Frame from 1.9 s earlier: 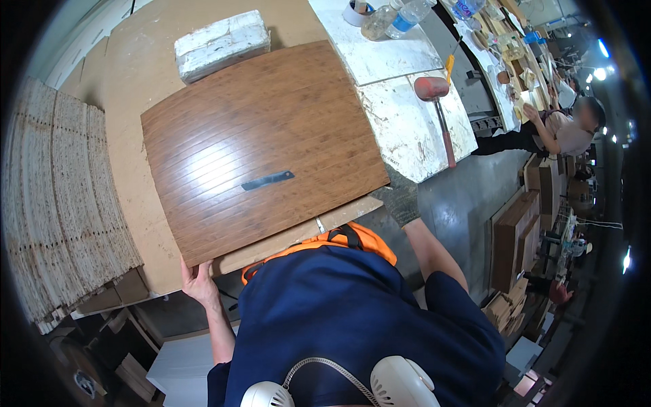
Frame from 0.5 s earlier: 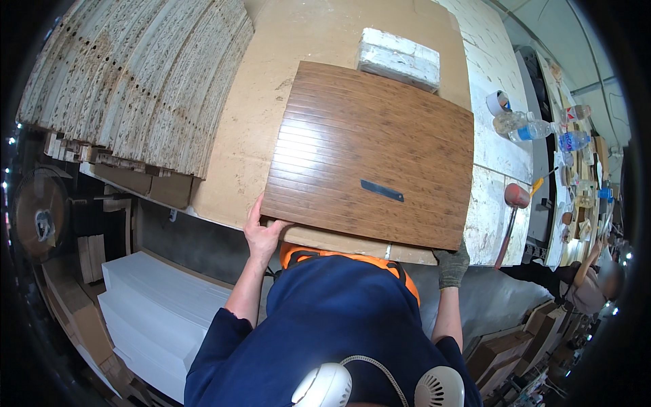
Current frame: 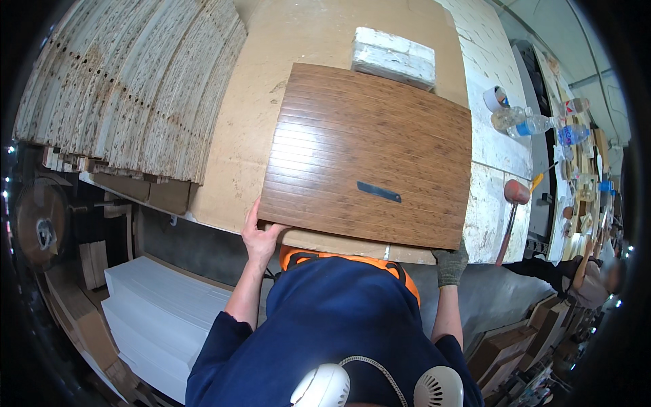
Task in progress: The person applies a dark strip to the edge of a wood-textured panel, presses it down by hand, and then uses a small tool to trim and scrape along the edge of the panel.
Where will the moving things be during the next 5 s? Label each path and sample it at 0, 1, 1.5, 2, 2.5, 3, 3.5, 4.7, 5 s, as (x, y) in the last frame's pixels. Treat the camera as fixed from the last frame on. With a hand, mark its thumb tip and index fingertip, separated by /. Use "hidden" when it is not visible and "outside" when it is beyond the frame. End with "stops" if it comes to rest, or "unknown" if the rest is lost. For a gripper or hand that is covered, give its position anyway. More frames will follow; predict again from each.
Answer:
dark flat scraper blade: (379, 191) (379, 191) (379, 191) (379, 191) (379, 191) (379, 191) (379, 191) (363, 191) (356, 193)
left hand: (287, 223)/(263, 198) (277, 220)/(255, 195) (276, 220)/(256, 194) (276, 220)/(255, 194) (277, 219)/(256, 195) (276, 221)/(258, 199) (275, 216)/(252, 190) (264, 214)/(241, 186) (226, 193)/(194, 176)
right hand: (433, 245)/(450, 232) (428, 241)/(446, 228) (429, 241)/(446, 228) (427, 243)/(447, 229) (428, 244)/(448, 229) (434, 249)/(450, 228) (380, 216)/(378, 199) (373, 193)/(374, 189) (370, 190)/(374, 189)

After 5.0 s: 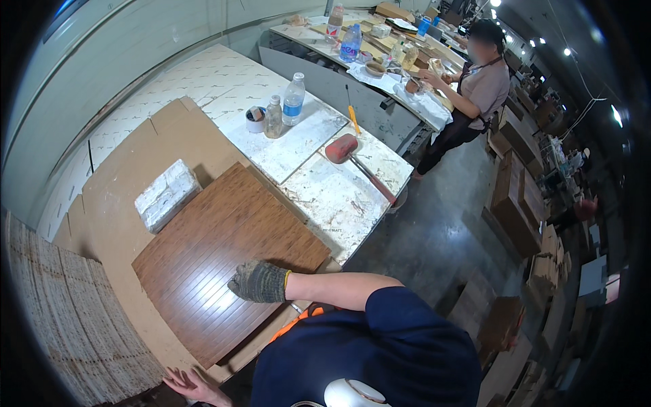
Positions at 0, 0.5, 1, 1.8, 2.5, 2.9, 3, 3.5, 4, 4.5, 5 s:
brown wood-textured panel: (228, 260) (228, 260) (228, 260) (228, 260) (228, 260) (228, 260) (228, 260) (228, 260) (244, 249) (241, 261) (242, 261)
dark flat scraper blade: (229, 304) (222, 315) (234, 337) (136, 253) (135, 250) (135, 252) (135, 254) (222, 291) stops
left hand: (186, 370)/(163, 377) (206, 347)/(179, 340) (228, 345)/(223, 346) (238, 353)/(240, 346) (243, 347)/(249, 345) (242, 348)/(243, 344) (243, 348)/(243, 344) (218, 370)/(214, 365) (151, 258)/(143, 262) (146, 266)/(142, 262) (146, 267)/(143, 262)
right hand: (242, 288)/(244, 284) (235, 305)/(223, 298) (247, 340)/(233, 332) (142, 248)/(137, 246) (140, 247)/(137, 243) (140, 248)/(136, 243) (143, 252)/(138, 247) (226, 264)/(212, 255) (259, 174)/(261, 156) (250, 178)/(251, 162) (251, 178)/(256, 161)

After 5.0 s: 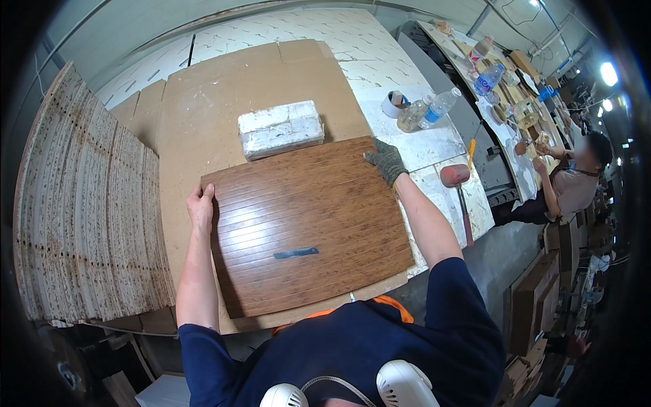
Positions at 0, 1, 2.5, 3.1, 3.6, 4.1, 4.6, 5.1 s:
brown wood-textured panel: (307, 224) (310, 209) (300, 217) (308, 224) (308, 225) (308, 224) (305, 225) (301, 222)
dark flat scraper blade: (296, 252) (296, 252) (296, 252) (296, 252) (296, 252) (296, 252) (296, 252) (298, 233)
left hand: (210, 186)/(208, 178) (188, 232)/(177, 226) (246, 314)/(228, 300) (238, 314)/(221, 299) (240, 314)/(220, 300) (240, 313)/(222, 299) (243, 314)/(224, 299) (233, 312)/(197, 302)
right hand: (362, 154)/(371, 140) (370, 149)/(371, 137) (408, 208)/(410, 198) (397, 270)/(409, 246) (399, 269)/(406, 248) (400, 269)/(407, 248) (424, 253)/(418, 241) (299, 249)/(298, 241)

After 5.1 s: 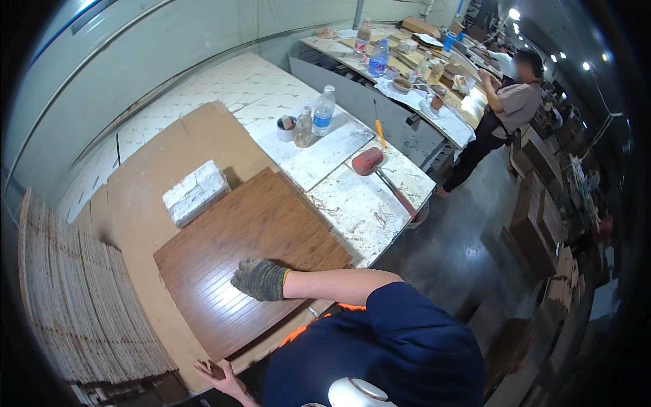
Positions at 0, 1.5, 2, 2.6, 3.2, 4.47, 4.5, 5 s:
dark flat scraper blade: (237, 275) (230, 329) (230, 335) (231, 343) (224, 350) hidden hidden hidden
left hand: (224, 363)/(193, 364) (227, 330)/(228, 323) (231, 344)/(227, 341) (234, 341)/(230, 337) (228, 347)/(225, 341) (212, 323)/(211, 320) (203, 333)/(201, 330) (226, 336)/(220, 330)
right hand: (246, 288)/(243, 281) (296, 174)/(277, 116) (236, 130)/(223, 82) (192, 245)/(149, 185) (172, 303)/(128, 266) (191, 149)/(174, 60) (174, 155)/(153, 53) (201, 162)/(190, 72)

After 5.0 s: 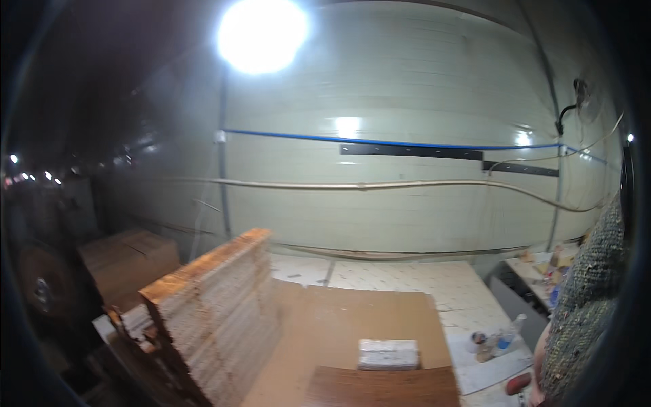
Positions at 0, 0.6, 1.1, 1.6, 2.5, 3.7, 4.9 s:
dark flat scraper blade: hidden outside outside outside (324, 357) (308, 385) hidden
right hand: (485, 336)/(502, 292) (485, 342)/(503, 293) (455, 360)/(471, 309) outside (332, 361)/(330, 355) (317, 405)/(309, 399) outside

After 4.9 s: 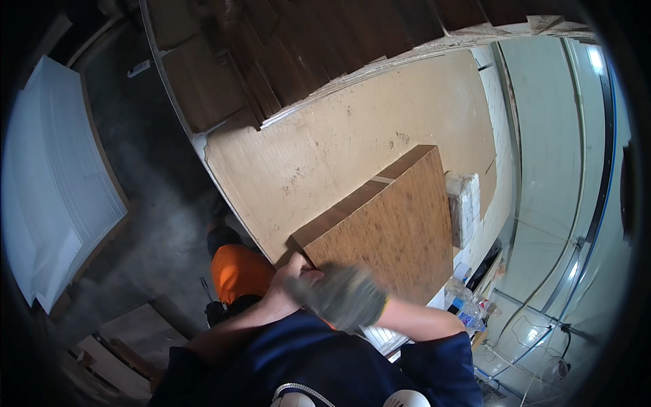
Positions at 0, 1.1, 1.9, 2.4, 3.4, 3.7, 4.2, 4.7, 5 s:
dark flat scraper blade: hidden (433, 140) (430, 136) (394, 177) (414, 149) (405, 158) (388, 175) (368, 195) (378, 249)
right hand: (362, 238)/(354, 224) (436, 155)/(438, 145) (445, 148)/(435, 136) (422, 191)/(414, 184) (423, 170)/(409, 155) (382, 251)/(372, 231) (362, 261)/(351, 240) (377, 241)/(369, 217) (381, 267)/(389, 250)

